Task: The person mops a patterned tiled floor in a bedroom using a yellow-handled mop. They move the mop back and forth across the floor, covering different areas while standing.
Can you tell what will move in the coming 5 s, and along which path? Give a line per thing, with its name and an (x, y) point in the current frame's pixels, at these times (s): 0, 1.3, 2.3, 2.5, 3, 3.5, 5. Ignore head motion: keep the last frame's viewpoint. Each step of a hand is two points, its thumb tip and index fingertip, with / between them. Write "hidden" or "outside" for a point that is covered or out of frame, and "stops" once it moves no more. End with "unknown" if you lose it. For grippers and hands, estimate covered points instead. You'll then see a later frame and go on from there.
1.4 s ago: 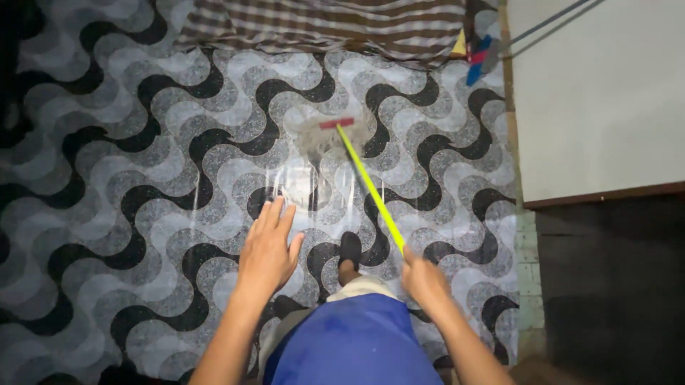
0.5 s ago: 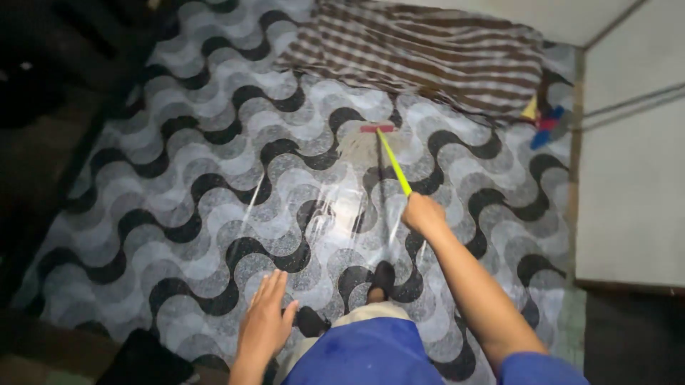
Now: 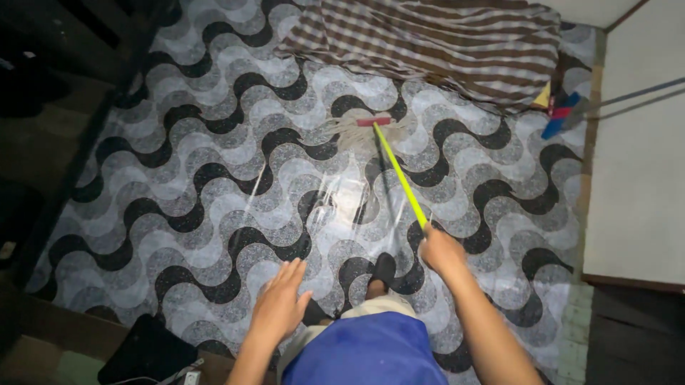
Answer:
yellow-handled string mop: (398, 171) (396, 136) (400, 87) (404, 67) (432, 28) (454, 45) (350, 34)
left hand: (312, 292)/(304, 261) (379, 234)/(371, 209) (387, 120)/(381, 103) (396, 102)/(386, 87) (458, 80)/(437, 70) (504, 120)/(476, 116) (462, 130)/(434, 135)
right hand: (430, 247)/(425, 232) (452, 192)/(447, 180) (485, 120)/(472, 116) (490, 92)/(484, 87) (510, 34)/(495, 32) (527, 40)/(507, 43) (417, 40)/(409, 47)

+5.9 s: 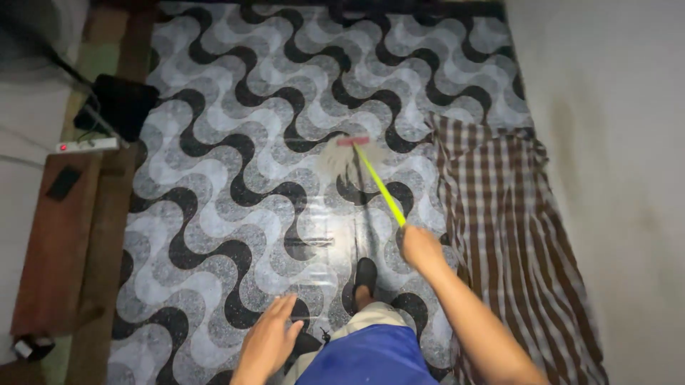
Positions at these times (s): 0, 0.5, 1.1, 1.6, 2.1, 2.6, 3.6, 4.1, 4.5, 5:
yellow-handled string mop: (378, 181) (360, 140) (358, 270) (331, 240) (303, 126) (296, 168) (245, 209) (222, 118) (209, 162) (155, 279)
left hand: (301, 322)/(294, 295) (298, 317)/(288, 291) (288, 352)/(287, 319) (272, 352)/(269, 322) (245, 316)/(239, 289) (236, 325)/(233, 298) (176, 365)/(176, 333) (142, 331)/(136, 304) (117, 338)/(117, 308) (76, 375)/(88, 341)
right hand: (411, 243)/(405, 234) (387, 200)/(382, 195) (407, 361)/(405, 331) (371, 318)/(370, 304) (333, 182)/(329, 171) (333, 239)/(327, 226) (282, 273)/(283, 258) (250, 167)/(252, 161) (239, 232)/(244, 219) (171, 377)/(191, 343)

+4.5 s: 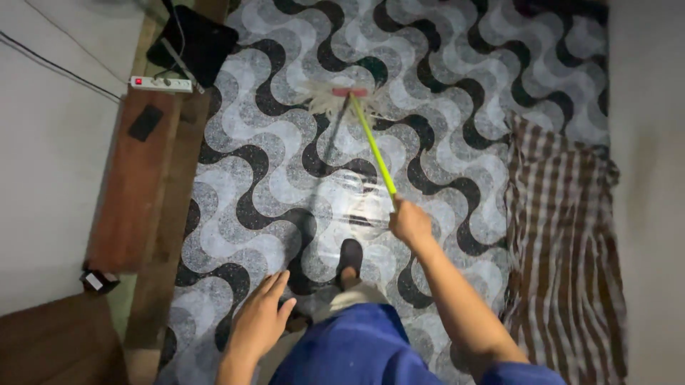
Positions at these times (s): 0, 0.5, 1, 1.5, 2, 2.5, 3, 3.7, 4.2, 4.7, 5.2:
yellow-handled string mop: (371, 140) (328, 252) (311, 168) (306, 76) (270, 164) (216, 187) (249, 89) (341, 245) (307, 153) (282, 209) (238, 381)
left hand: (293, 303)/(286, 274) (248, 331)/(253, 300) (215, 308)/(217, 279) (205, 265)/(202, 239) (172, 264)/(178, 237) (131, 279)/(142, 252) (136, 234)/(141, 210) (247, 201)/(267, 185) (211, 150)/(237, 141) (184, 150)/(213, 151) (195, 204)/(220, 210)
right hand: (394, 216)/(394, 203) (354, 351)/(361, 320) (337, 236)/(339, 217) (325, 133)/(326, 128) (285, 255)/(293, 235) (228, 268)/(247, 255) (266, 162)/(269, 154) outside/(364, 383) (288, 247)/(299, 248) (217, 320)/(228, 324) outside

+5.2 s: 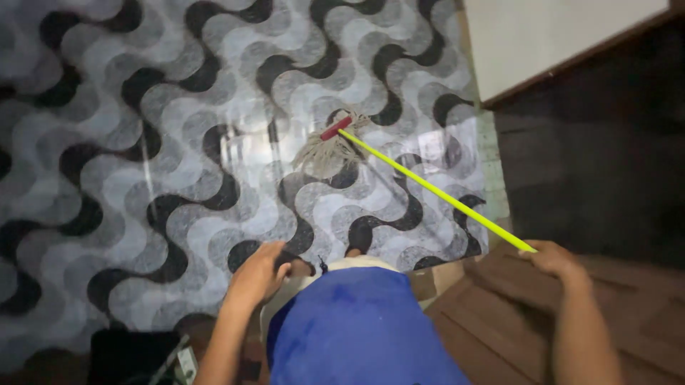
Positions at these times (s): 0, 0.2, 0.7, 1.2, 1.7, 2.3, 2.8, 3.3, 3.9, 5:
yellow-handled string mop: (426, 184) (442, 174) (451, 121) (465, 187) (466, 103) (473, 82) (464, 174) (437, 22) (439, 69) outside
left hand: (289, 267)/(288, 244) (331, 252)/(326, 229) (374, 242)/(368, 218) (366, 201)/(368, 179) (360, 179)/(359, 158) (390, 151)/(384, 131) (397, 162)/(398, 143) (381, 151)/(373, 132) (398, 140)/(395, 121) (362, 179)/(348, 161)
right hand: (520, 254)/(517, 245) (514, 251)/(517, 239) (479, 199)/(473, 186) (503, 278)/(503, 267) (485, 178)/(479, 176) (491, 155)/(487, 151) (515, 264)/(514, 253) (472, 87)/(466, 83) (475, 143)/(472, 133) (447, 23)/(443, 23)

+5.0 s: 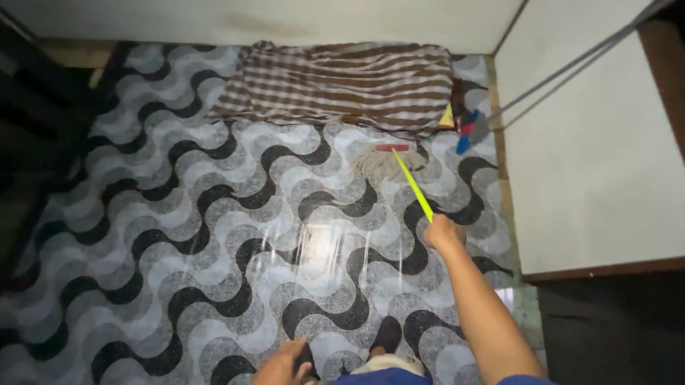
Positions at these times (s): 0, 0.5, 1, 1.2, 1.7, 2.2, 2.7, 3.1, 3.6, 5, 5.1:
yellow-handled string mop: (411, 181) (417, 252) (405, 335) (402, 293) (382, 213) (382, 305) (334, 300) (331, 253) (349, 350) (321, 246) (314, 270)
left hand: (311, 364)/(307, 337) (337, 343)/(340, 318) (354, 349)/(365, 328) (329, 345)/(340, 318) (295, 350)/(296, 329) (313, 352)/(319, 329) (272, 379)/(281, 351) outside/(249, 360) (258, 379)/(269, 353) (264, 306)/(275, 285) (259, 306)/(270, 286)
right hand: (432, 228)/(433, 224) (436, 329)/(440, 313) outside (412, 366)/(418, 358) (392, 263)/(398, 256) outside/(409, 366) (348, 374)/(355, 362) (342, 320)/(347, 308) outside (334, 342)/(345, 319) (326, 375)/(339, 346)

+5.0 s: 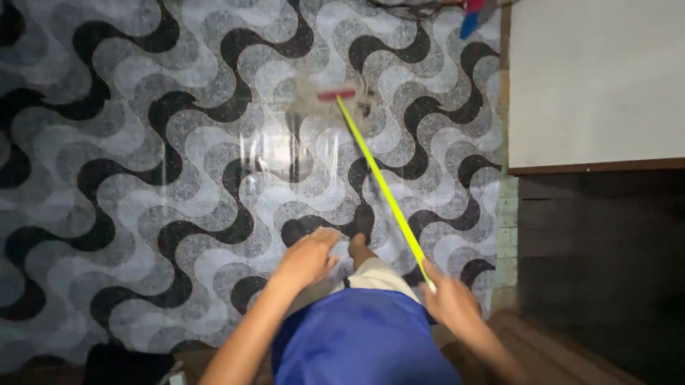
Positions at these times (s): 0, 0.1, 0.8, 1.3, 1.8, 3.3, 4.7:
yellow-handled string mop: (382, 185) (380, 215) (340, 189) (361, 249) (321, 256) (268, 249) (208, 175)
left hand: (336, 261)/(339, 236) (330, 261)/(333, 238) (352, 260)/(348, 248) (364, 306)/(356, 293) (295, 346)/(291, 324) (271, 360)/(266, 335) (206, 275)/(203, 255)
right hand: (424, 288)/(424, 261) (428, 321)/(427, 289) (351, 263)/(355, 239) (373, 343)/(360, 334) (419, 344)/(412, 316) (405, 283)/(405, 253) (374, 293)/(377, 262)

